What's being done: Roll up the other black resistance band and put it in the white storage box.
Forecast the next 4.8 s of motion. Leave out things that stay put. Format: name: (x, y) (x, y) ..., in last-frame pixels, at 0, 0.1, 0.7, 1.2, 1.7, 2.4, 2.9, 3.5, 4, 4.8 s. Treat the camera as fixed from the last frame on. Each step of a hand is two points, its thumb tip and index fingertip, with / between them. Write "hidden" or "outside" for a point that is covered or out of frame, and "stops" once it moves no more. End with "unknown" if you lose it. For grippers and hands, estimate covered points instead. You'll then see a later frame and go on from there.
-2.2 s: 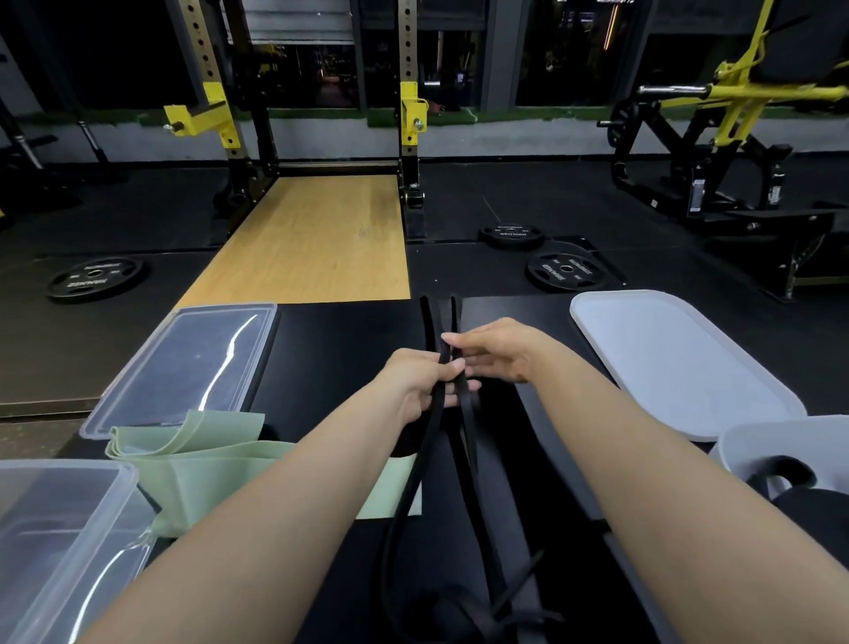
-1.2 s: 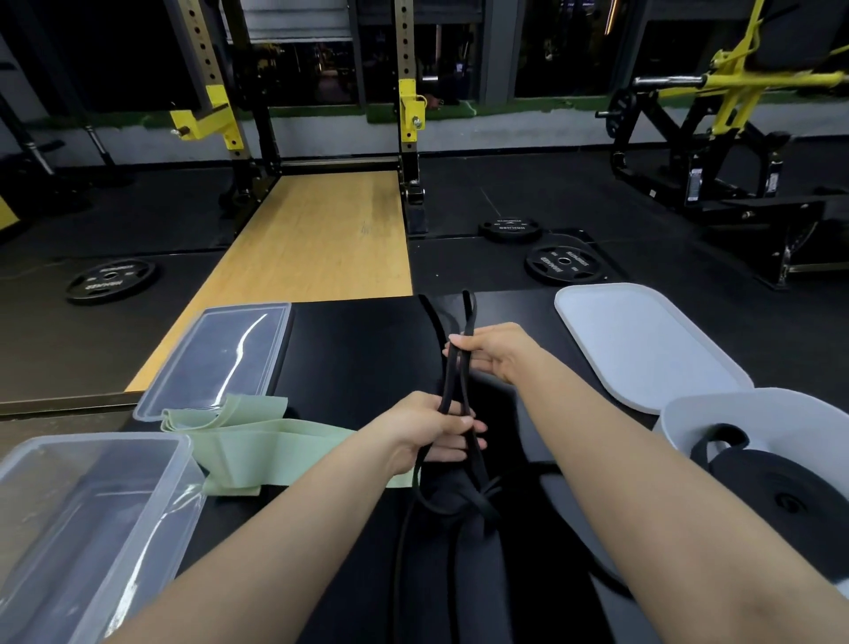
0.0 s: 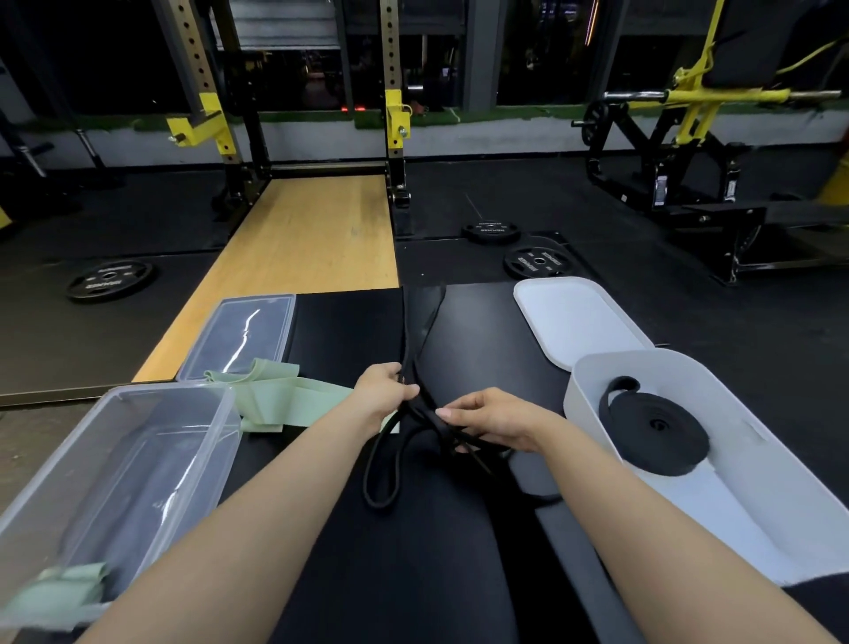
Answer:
long black resistance band: (431, 414) (431, 421) (454, 435) (444, 435) (443, 474) (431, 498) (432, 500) (423, 500) (410, 452) (453, 528)
left hand: (414, 394)/(400, 374) (413, 398)/(394, 372) (454, 440)/(442, 432) (391, 451)/(395, 449) (357, 459)/(361, 453) (426, 555)/(466, 552) (443, 516)/(438, 526) (362, 440)/(376, 434) (349, 434)/(373, 432) (443, 489)/(470, 493)
right hand: (435, 412)/(431, 422) (433, 421)/(440, 439) (468, 456)/(455, 437) (506, 463)/(504, 457) (507, 551)/(509, 539) (481, 535)/(473, 520) (448, 546)/(422, 524) (487, 516)/(494, 523) (531, 477)/(526, 491) (490, 458)/(457, 513)

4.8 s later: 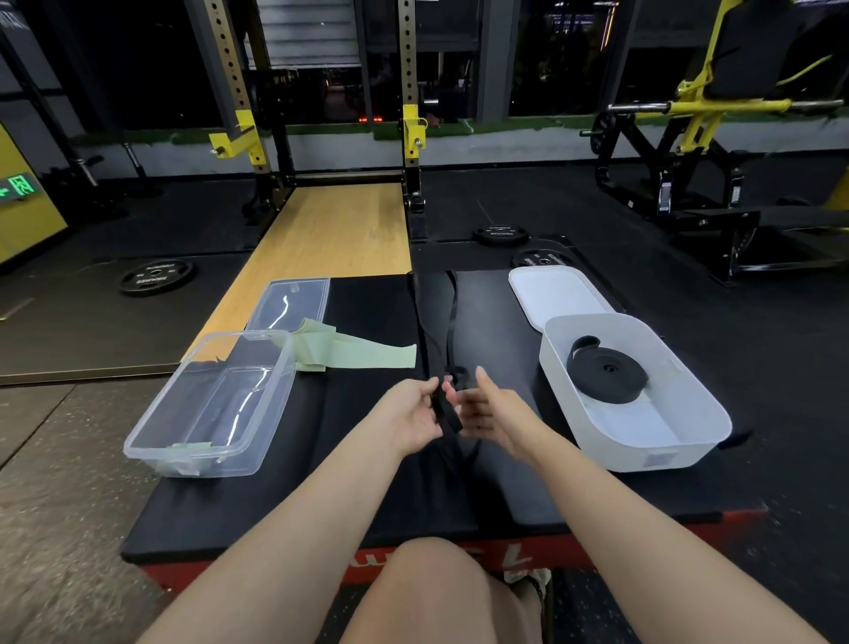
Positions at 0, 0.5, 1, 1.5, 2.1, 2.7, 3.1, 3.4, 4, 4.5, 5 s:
long black resistance band: (447, 405) (460, 397) (456, 395) (444, 398) (424, 431) (449, 427) (448, 427) (457, 422) (440, 417) (428, 419) (421, 413)
left hand: (441, 384)/(458, 381) (457, 412)/(477, 399) (424, 401)/(440, 398) (351, 442)/(357, 429) (359, 456)/(390, 448) (326, 447)/(341, 412) (330, 441)/(338, 410) (445, 442)/(434, 403) (390, 402)/(402, 382) (340, 426)/(353, 391) (391, 401)/(388, 393)
right hand: (474, 369)/(451, 403) (459, 373)/(443, 386) (484, 385)/(480, 384) (512, 396)/(521, 397) (441, 466)/(436, 423) (505, 424)/(493, 411) (500, 413)/(500, 411) (482, 414)/(491, 414) (450, 414)/(468, 424) (442, 433)/(445, 428) (442, 414)/(430, 408)

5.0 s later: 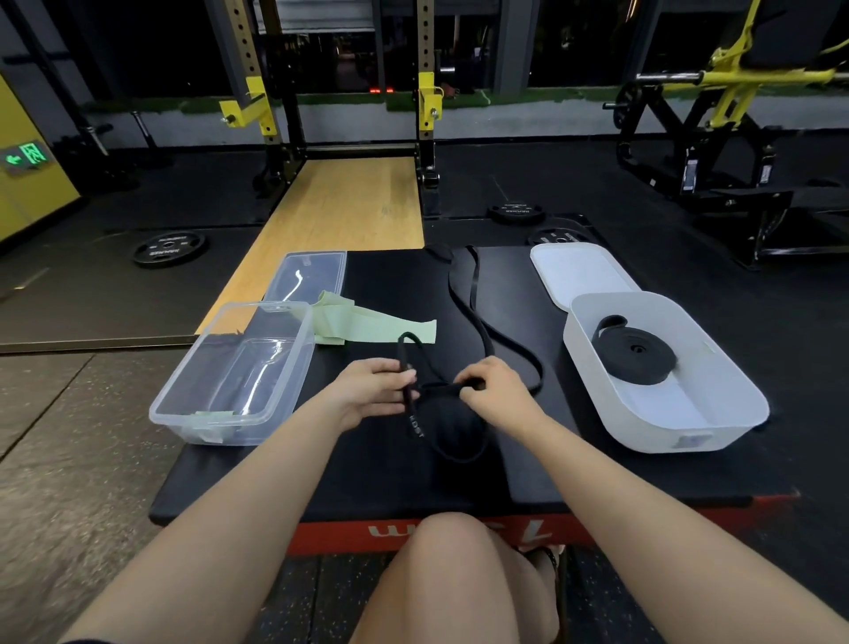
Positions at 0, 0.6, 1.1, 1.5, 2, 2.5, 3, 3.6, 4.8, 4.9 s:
long black resistance band: (444, 388) (491, 381) (510, 425) (514, 425) (506, 438) (511, 440) (501, 423) (483, 412) (487, 401) (484, 415)
left hand: (415, 375)/(412, 367) (498, 406)/(504, 404) (497, 463)/(499, 496) (501, 511)/(514, 493) (516, 456)/(523, 469) (542, 510)/(535, 486) (495, 438)/(485, 451) (466, 430)/(426, 393) (475, 390)/(473, 414) (478, 393)/(489, 421)
right hand: (466, 389)/(453, 384) (481, 348)/(476, 355) (518, 420)/(515, 426) (526, 435)/(523, 438) (515, 487)/(523, 493) (508, 450)/(515, 476) (509, 468)/(505, 463) (517, 491)/(513, 489) (506, 465)/(497, 467) (502, 464)/(493, 467)

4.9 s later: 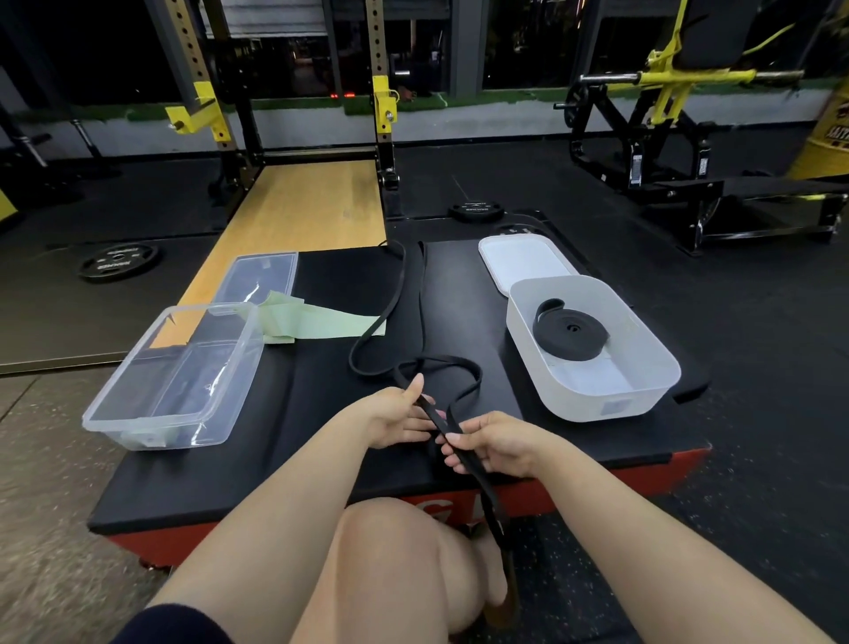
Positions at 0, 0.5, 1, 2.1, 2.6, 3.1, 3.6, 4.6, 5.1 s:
long black resistance band: (427, 398) (426, 401) (463, 370) (456, 365) (422, 400) (411, 385) (428, 369) (436, 320) (425, 308)
left hand: (420, 378)/(435, 405) (447, 383)/(449, 390) (455, 388)/(472, 422) (455, 423)/(468, 436) (416, 332)/(422, 341) (427, 334)/(441, 331) (401, 287)/(425, 315) (406, 219)/(417, 215) (408, 240)/(416, 242)
right hand: (443, 442)/(435, 445) (438, 426)/(426, 440) (460, 340)/(439, 361) (443, 340)/(430, 352) (422, 403)/(414, 421) (449, 293)/(406, 317) (425, 294)/(406, 305) (423, 286)/(409, 293) (415, 275)/(412, 279)

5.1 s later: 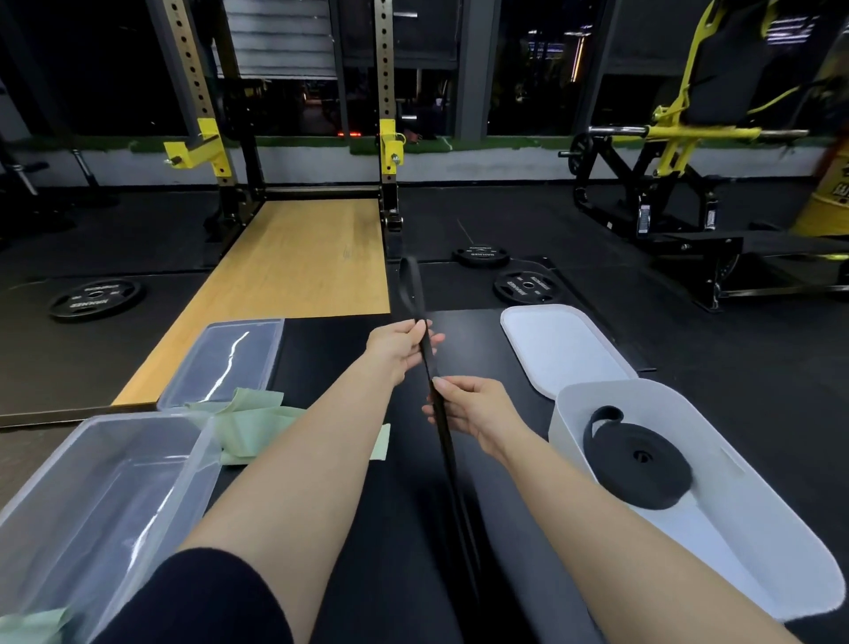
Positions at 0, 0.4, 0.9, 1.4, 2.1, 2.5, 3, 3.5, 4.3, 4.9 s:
long black resistance band: (443, 425) (434, 403) (439, 391) (438, 392) (444, 393) (434, 394) (433, 400) (435, 394) stops
left hand: (422, 328)/(431, 329) (427, 334)/(430, 338) (419, 350)/(424, 356) (441, 371)/(441, 373) (441, 374)/(437, 372) (429, 349)/(422, 348) (421, 331)/(421, 336) (430, 354)/(423, 366) (430, 349)/(421, 345) (423, 346)/(420, 354)
right hand: (433, 382)/(427, 386) (424, 371)/(423, 375) (425, 349)/(427, 351) (424, 331)/(428, 332) (425, 325)/(430, 327) (418, 336)/(423, 348) (423, 364)/(418, 366) (425, 343)/(426, 344) (426, 346)/(424, 358) (428, 360)/(428, 360)

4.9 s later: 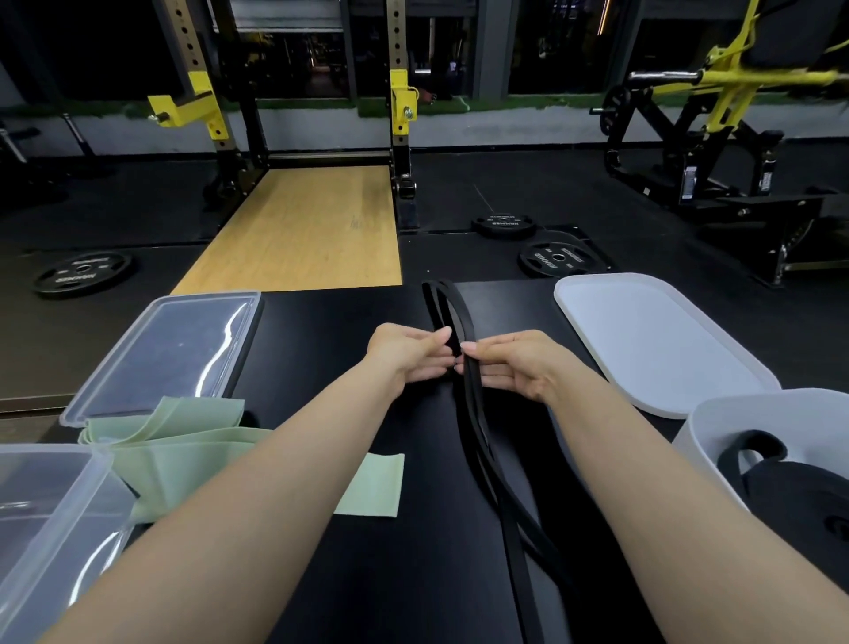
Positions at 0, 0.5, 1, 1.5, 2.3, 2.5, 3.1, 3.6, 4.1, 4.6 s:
long black resistance band: (474, 398) (467, 406) (456, 410) (476, 415) (494, 445) (484, 454) (484, 447) (481, 481) (467, 497) (454, 540)
left hand: (453, 331)/(447, 344) (460, 380)/(472, 375) (463, 377)/(469, 373) (456, 323)/(474, 323) (488, 423)/(497, 431) (477, 434)/(503, 439) (499, 465)/(512, 462) (485, 460)/(508, 457) (470, 481)/(512, 489) (430, 444)/(478, 447)
right hand: (460, 353)/(460, 353) (448, 327)/(454, 329) (448, 320)/(453, 329) (459, 376)/(443, 402) (467, 371)/(457, 385) (469, 376)/(461, 391) (464, 398)/(462, 396) (470, 444)/(470, 440) (463, 443)/(451, 455) (469, 603)/(453, 628)

